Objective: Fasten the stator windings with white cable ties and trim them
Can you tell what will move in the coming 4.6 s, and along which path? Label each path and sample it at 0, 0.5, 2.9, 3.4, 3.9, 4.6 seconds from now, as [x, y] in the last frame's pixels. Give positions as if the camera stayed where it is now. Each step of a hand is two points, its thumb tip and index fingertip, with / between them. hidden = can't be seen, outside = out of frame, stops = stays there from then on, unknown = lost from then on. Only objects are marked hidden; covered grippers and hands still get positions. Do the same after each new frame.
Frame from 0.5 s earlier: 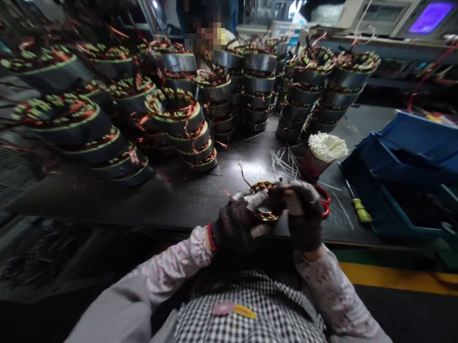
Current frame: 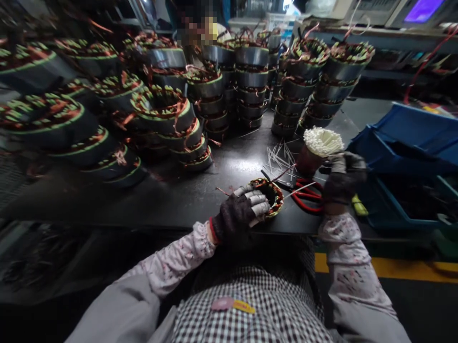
copper-wound stator: [266, 200] [263, 196] [265, 197] [269, 193] [266, 194] [259, 188]
white cable tie: [297, 191] [271, 162] [272, 164] hidden hidden hidden
white cable tie: hidden hidden hidden [278, 225] [284, 203] [293, 171]
left hand: [268, 215]/[273, 208] [262, 201]/[263, 188] [256, 207]/[265, 203] [262, 197]/[269, 184] [264, 196]/[267, 192] [266, 203]/[270, 201]

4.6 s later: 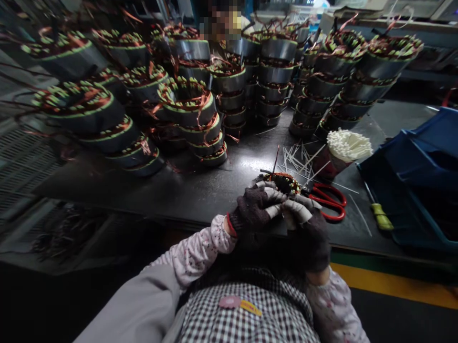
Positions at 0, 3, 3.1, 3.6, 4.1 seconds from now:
copper-wound stator: [281, 191] [277, 161] stops
copper-wound stator: [187, 102] [187, 102] [195, 104] [248, 175] [276, 201]
red-handled scissors: [324, 199] [317, 196] [316, 196] [316, 195] [328, 200]
left hand: [282, 207]/[286, 205] [247, 141]/[227, 129] [225, 113]/[202, 113] [257, 204]/[247, 181] [278, 232]/[284, 207]
right hand: [287, 209]/[281, 206] [317, 194]/[317, 195] [317, 194]/[316, 192] [319, 192]/[319, 192] [293, 221]/[284, 209]

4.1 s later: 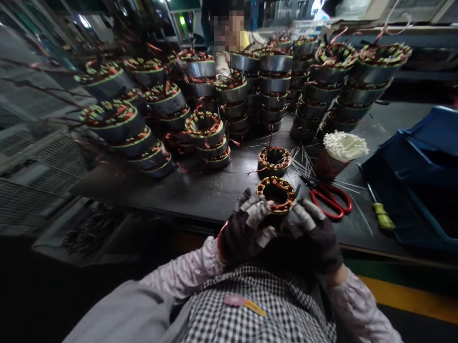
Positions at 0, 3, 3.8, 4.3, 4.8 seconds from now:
white cable tie: hidden [288, 227] [282, 208] [293, 204] [304, 200]
left hand: [276, 225]/[279, 201] [273, 204]/[273, 192] [277, 207]/[280, 207] [275, 211]/[280, 205] [266, 214]/[268, 200]
right hand: [292, 218]/[284, 207] [299, 258]/[301, 244] [281, 208]/[277, 205] unknown

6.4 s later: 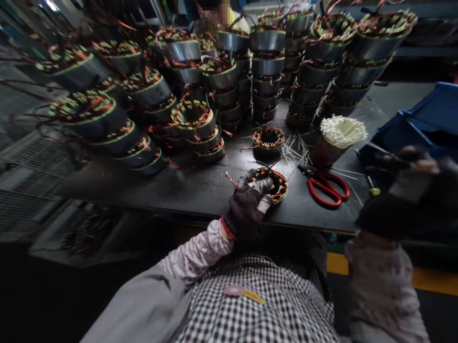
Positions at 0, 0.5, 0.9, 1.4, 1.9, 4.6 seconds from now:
white cable tie: hidden [280, 209] [279, 199] [300, 167] [301, 163] hidden
left hand: [269, 195]/[276, 186] [271, 193]/[271, 182] [274, 197]/[276, 198] [278, 198]/[281, 201] [278, 202]/[278, 203] [280, 197]/[283, 196]

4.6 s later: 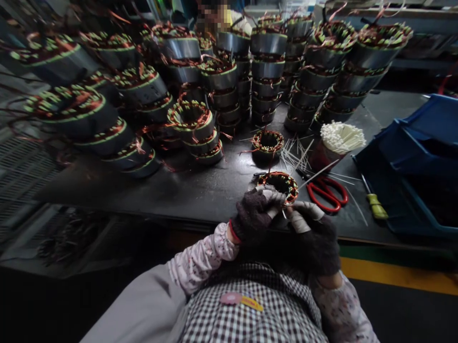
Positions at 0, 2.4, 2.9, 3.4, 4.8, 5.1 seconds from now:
copper-wound stator: [277, 191] [280, 198] [279, 197] [280, 198] [271, 133] [271, 133]
copper-wound stator: [191, 121] [191, 121] [191, 121] [191, 121] [206, 139] [265, 190]
red-handled scissors: [321, 190] [324, 219] [327, 213] [329, 211] [317, 195] [318, 194]
left hand: [281, 203]/[284, 202] [270, 212]/[268, 191] [271, 212]/[268, 189] [277, 217]/[278, 194] [234, 158]/[215, 142] [276, 212]/[274, 197]
right hand: [288, 209]/[287, 207] [318, 226]/[314, 218] [318, 216]/[316, 205] [329, 210]/[328, 210] [322, 192]/[317, 194] [325, 191]/[326, 183]

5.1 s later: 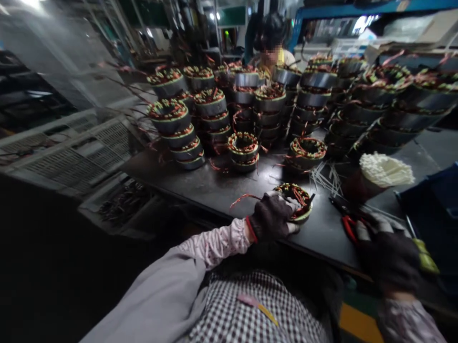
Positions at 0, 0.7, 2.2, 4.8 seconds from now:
red-handled scissors: [348, 222] [362, 225] stops
left hand: [299, 228]/[299, 212] [291, 212]/[301, 218] [304, 219]/[307, 217] [294, 211]/[296, 204]
right hand: [357, 220]/[359, 213] [363, 203]/[350, 208] unknown

